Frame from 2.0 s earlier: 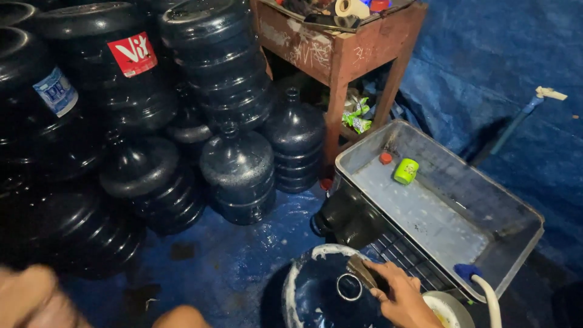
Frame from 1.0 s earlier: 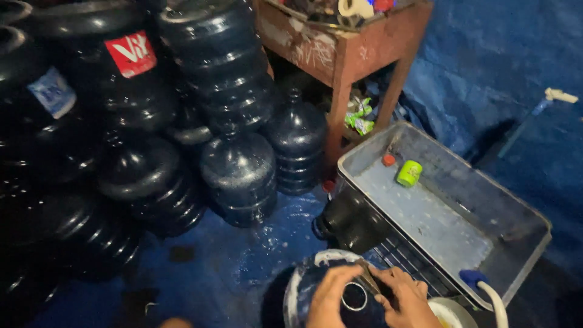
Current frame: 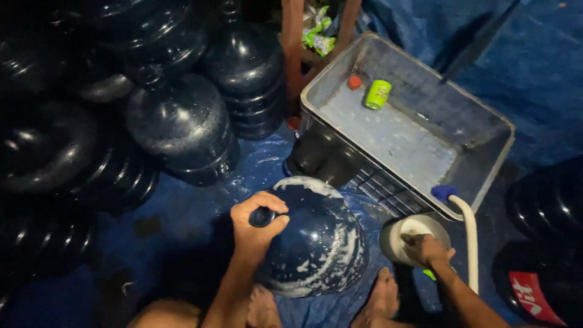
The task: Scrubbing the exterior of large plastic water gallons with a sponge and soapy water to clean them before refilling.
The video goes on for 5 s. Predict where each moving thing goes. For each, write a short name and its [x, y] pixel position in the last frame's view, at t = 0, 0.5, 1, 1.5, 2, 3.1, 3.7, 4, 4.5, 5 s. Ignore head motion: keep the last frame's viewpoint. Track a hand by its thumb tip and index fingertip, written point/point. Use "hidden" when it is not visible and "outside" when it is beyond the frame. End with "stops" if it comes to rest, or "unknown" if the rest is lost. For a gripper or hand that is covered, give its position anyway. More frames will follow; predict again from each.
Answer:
soapy blue water gallon: [310, 239] [312, 230] [309, 230] [309, 229] [308, 229] [307, 221] [303, 235] [311, 244] [306, 230] [302, 223]
brown scrub brush: [412, 241] [396, 233] [327, 210] [321, 208] [322, 199] [310, 239] [326, 217] [305, 191] [322, 212] [300, 234]
left hand: [284, 220]/[279, 212] [294, 210]/[287, 205] [299, 204]/[292, 202] [299, 207]/[293, 203] [300, 210]/[294, 206] [283, 205]/[277, 199] [285, 215]/[281, 210] [296, 219]/[296, 213] [290, 206]/[286, 199] [289, 202]/[283, 197]
right hand: [405, 246]/[416, 243] [404, 251]/[403, 224] [320, 234]/[326, 210] [321, 230]/[322, 208] [324, 220]/[324, 198] [312, 268]/[307, 238] [343, 255]/[326, 215] [329, 206]/[298, 187] [336, 254]/[317, 219] [329, 265]/[302, 233]

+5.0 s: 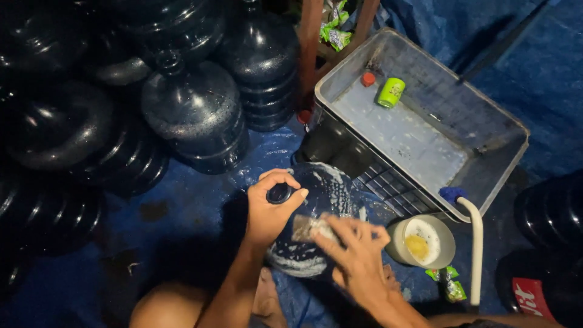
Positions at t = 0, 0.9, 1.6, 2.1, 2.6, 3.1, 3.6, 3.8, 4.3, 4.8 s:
soapy blue water gallon: [312, 219] [325, 217] [316, 218] [316, 227] [315, 230] [317, 236] [313, 240] [326, 253] [309, 230] [313, 223]
brown scrub brush: [312, 230] [293, 256] [340, 228] [338, 257] [355, 197] [342, 205] [326, 213] [326, 199] [342, 224] [332, 223]
left hand: [303, 196]/[297, 191] [306, 195]/[301, 185] [279, 193]/[277, 183] [283, 202]/[278, 191] [285, 204]/[280, 195] [294, 208]/[291, 200] [303, 219]/[294, 210] [319, 229]/[314, 220] [288, 209]/[286, 204] [297, 196]/[295, 192]
right hand: [339, 262]/[314, 228] [307, 278]/[291, 248] [352, 254]/[344, 227] [356, 273]/[335, 250] [368, 224]/[343, 199] [361, 240]/[340, 207] [354, 236]/[321, 207] [344, 218]/[314, 191] [364, 259]/[337, 221] [350, 261]/[329, 219]

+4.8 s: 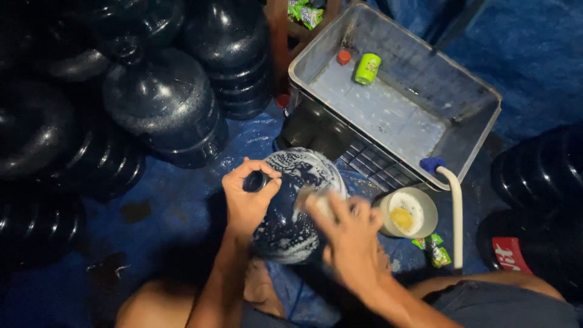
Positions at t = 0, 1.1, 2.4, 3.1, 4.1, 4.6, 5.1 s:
soapy blue water gallon: [293, 206] [295, 198] [290, 234] [294, 218] [295, 210] [300, 210] [289, 210]
brown scrub brush: [313, 204] [335, 215] [398, 217] [404, 213] [402, 212] [402, 212] [406, 207]
left hand: [276, 181]/[272, 176] [248, 169]/[240, 161] [246, 205]/[241, 192] [239, 175]/[224, 169] [233, 173]/[216, 171] [244, 189]/[230, 179] [223, 176]/[209, 174]
right hand: [334, 240]/[309, 201] [324, 232]/[324, 218] [406, 217]/[407, 217] [410, 222]/[414, 216] [414, 211]/[409, 213] stops

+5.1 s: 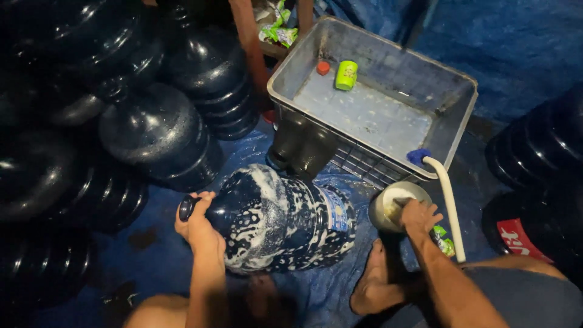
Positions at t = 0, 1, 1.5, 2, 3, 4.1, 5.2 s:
brown scrub brush: [403, 204] [292, 218] [291, 234] [293, 239] [300, 238] [287, 212] [312, 188]
left hand: [210, 197]/[196, 196] [195, 197]/[190, 201] [204, 200]/[191, 200] [204, 201]/[192, 201] [206, 202]/[197, 202] [203, 208]/[190, 211] [227, 200]/[217, 196]
right hand: [414, 204]/[410, 212] [286, 242]/[292, 216] [284, 258]/[289, 233] [288, 262]/[292, 238] [295, 259]/[301, 240] [289, 231]/[289, 212] [321, 199]/[319, 189]

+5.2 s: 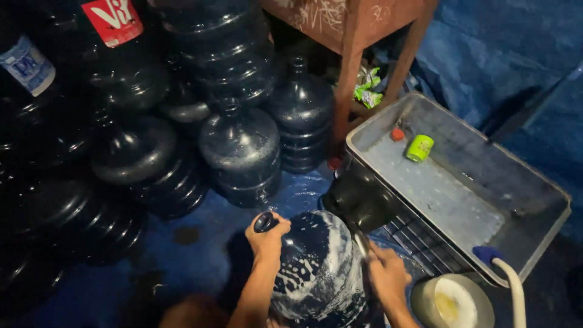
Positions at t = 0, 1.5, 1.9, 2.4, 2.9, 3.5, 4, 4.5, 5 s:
soapy blue water gallon: [321, 269] [326, 258] [327, 259] [327, 259] [325, 261] [329, 266] [336, 271] [340, 278] [336, 281]
brown scrub brush: [363, 244] [340, 285] [343, 280] [325, 298] [357, 244] [365, 278] [373, 271] [376, 258] [347, 314]
left hand: [285, 227]/[279, 221] [261, 221]/[256, 220] [262, 222]/[256, 220] [260, 222]/[254, 223] [264, 223]/[249, 223] [268, 226]/[260, 221] [286, 247]/[278, 227] [293, 259]/[291, 239] [289, 233]/[281, 225]
right hand: [370, 259]/[369, 248] [338, 303]/[340, 280] [347, 300]/[343, 277] [312, 316]/[321, 296] [353, 261]/[357, 247] [351, 293]/[363, 278] [367, 294]/[376, 277] [374, 269]/[375, 262] outside/[345, 320]

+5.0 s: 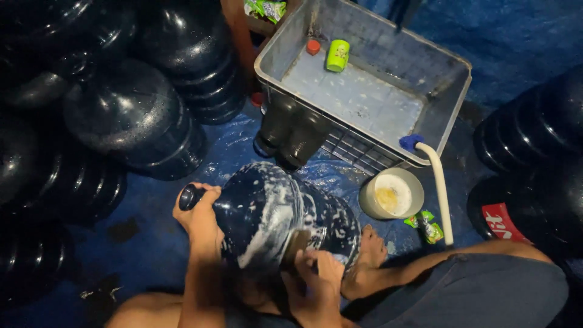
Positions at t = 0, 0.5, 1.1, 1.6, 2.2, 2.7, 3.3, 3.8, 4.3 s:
soapy blue water gallon: [281, 220] [276, 222] [276, 222] [271, 227] [276, 223] [277, 217] [279, 219] [274, 226] [276, 233]
brown scrub brush: [296, 250] [302, 172] [309, 233] [304, 205] [290, 231] [313, 223] [295, 213] [298, 225] [318, 200]
left hand: [216, 193]/[203, 187] [223, 192]/[206, 186] [210, 193]/[199, 186] [208, 197]/[195, 190] [213, 197]/[202, 188] [217, 216]/[203, 198] [217, 193]/[200, 184] [218, 193]/[203, 185] [210, 198]/[201, 190]
right hand: [289, 274]/[295, 256] [312, 183]/[306, 186] [327, 250]/[303, 221] [310, 224]/[311, 193] [311, 242]/[294, 226] [326, 236]/[313, 216] [313, 230]/[299, 208] [315, 232]/[298, 212] [332, 219]/[320, 192]

